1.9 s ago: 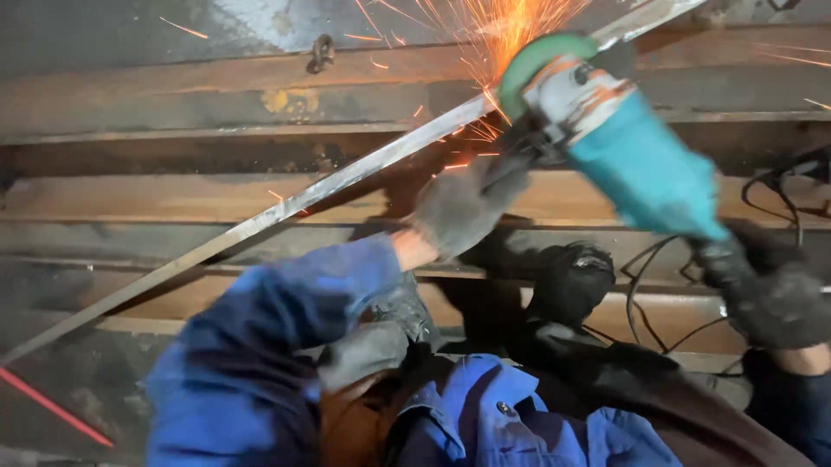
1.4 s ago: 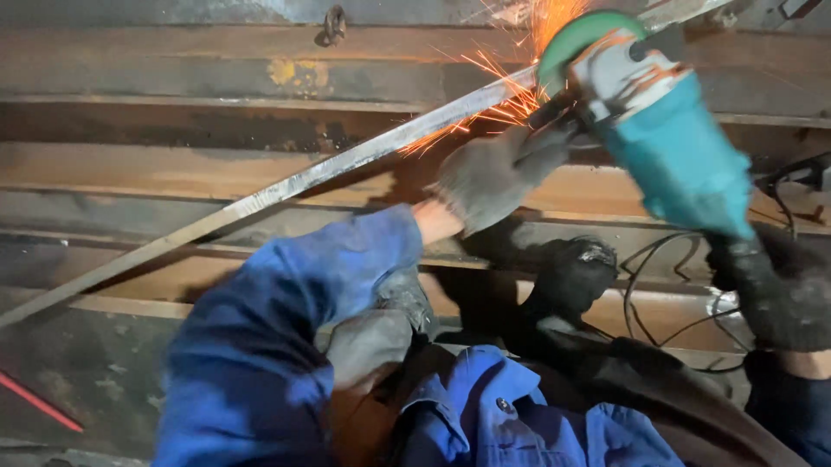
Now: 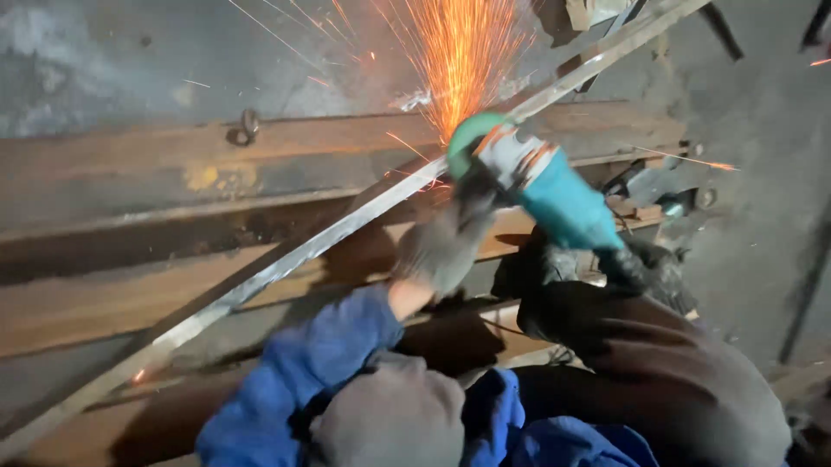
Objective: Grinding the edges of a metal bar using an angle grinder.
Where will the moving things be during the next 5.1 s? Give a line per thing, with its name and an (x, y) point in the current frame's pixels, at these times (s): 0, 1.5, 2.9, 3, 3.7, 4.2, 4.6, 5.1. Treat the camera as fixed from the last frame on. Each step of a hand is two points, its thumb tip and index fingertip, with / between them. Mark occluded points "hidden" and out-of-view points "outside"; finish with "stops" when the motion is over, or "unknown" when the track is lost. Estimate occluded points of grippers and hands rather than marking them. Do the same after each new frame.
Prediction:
teal angle grinder with green disc: (553, 192) (675, 115) (585, 161) (584, 162) (610, 154) (558, 189) (650, 137) (618, 139)
left hand: (492, 209)/(473, 198) (653, 114)/(614, 124) (555, 183)/(515, 194) (548, 186)/(508, 200) (574, 165)/(535, 172) (525, 209)/(494, 215) (614, 130)/(571, 139) (591, 129)/(563, 128)
right hand: (644, 233)/(643, 216) (708, 200)/(696, 187) (641, 218)/(637, 199) (639, 219)/(636, 198) (616, 222)/(609, 201) (614, 240)/(605, 217) (675, 202)/(657, 200) (651, 216)/(641, 201)

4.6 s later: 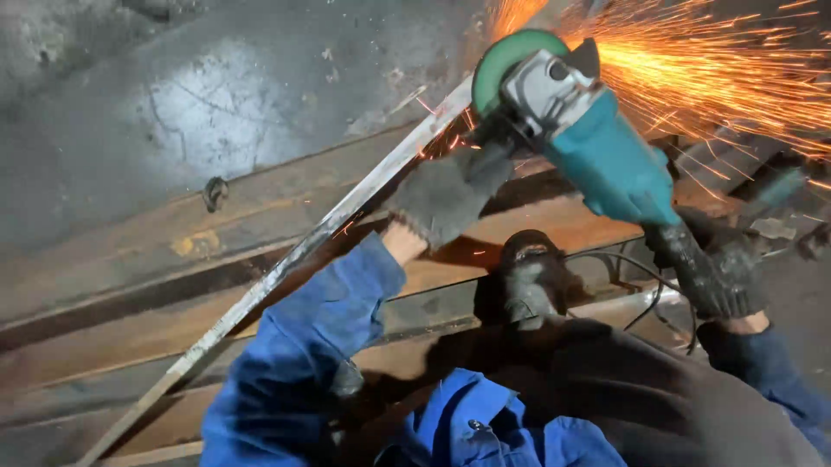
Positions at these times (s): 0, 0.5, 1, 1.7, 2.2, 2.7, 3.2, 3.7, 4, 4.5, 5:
teal angle grinder with green disc: (600, 148) (559, 154) (602, 125) (660, 78) (680, 62) (704, 33) (744, 6) (744, 10) outside outside outside
left hand: (503, 168)/(477, 173) (479, 168)/(463, 163) (521, 132)/(496, 122) (575, 63)/(530, 74) (593, 55)/(542, 65) (615, 12)/(570, 38) outside outside/(629, 6) outside outside outside
right hand: (658, 226)/(654, 215) (632, 242)/(636, 214) (659, 222)/(656, 202) (707, 189)/(705, 163) (727, 173)/(751, 136) (557, 208)/(585, 178) (557, 198)/(577, 175) (559, 192)/(579, 169) (577, 197)/(596, 173) (611, 206)/(630, 182) (661, 222)/(679, 197)

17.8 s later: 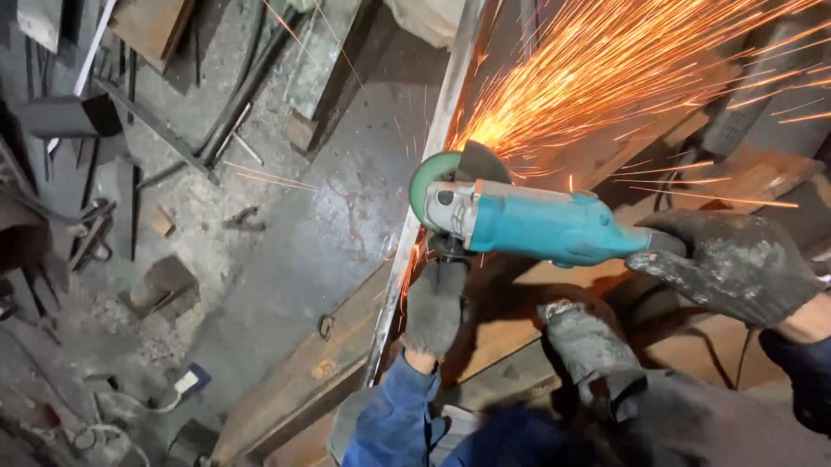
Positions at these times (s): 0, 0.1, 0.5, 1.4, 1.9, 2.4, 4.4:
teal angle grinder with green disc: (527, 223) (518, 219) (541, 152) (589, 120) (617, 68) outside outside
left hand: (457, 285)/(461, 262) (448, 281)/(456, 259) (453, 188)/(446, 197) (480, 179)/(483, 162) (499, 146)/(494, 143) (524, 84)/(522, 62) (548, 29)/(534, 43)
right hand: (655, 261)/(672, 220) (636, 267)/(652, 224) (624, 254)/(637, 217) (730, 180)/(729, 149) (815, 90)/(824, 63) (782, 156)/(793, 135) outside

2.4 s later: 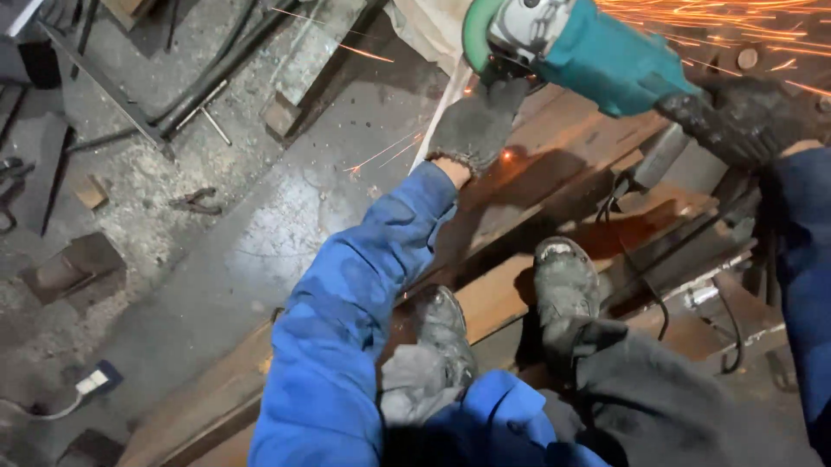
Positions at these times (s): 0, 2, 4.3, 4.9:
teal angle grinder with green disc: (597, 54) (625, 34) (616, 54) (612, 32)
left hand: (518, 112)/(514, 94) (544, 72)/(525, 81) (541, 89)/(524, 101) (538, 71)/(517, 56)
right hand: (691, 199)/(697, 185) (796, 93)/outside (805, 64)/(810, 32) (687, 100)/(713, 74)

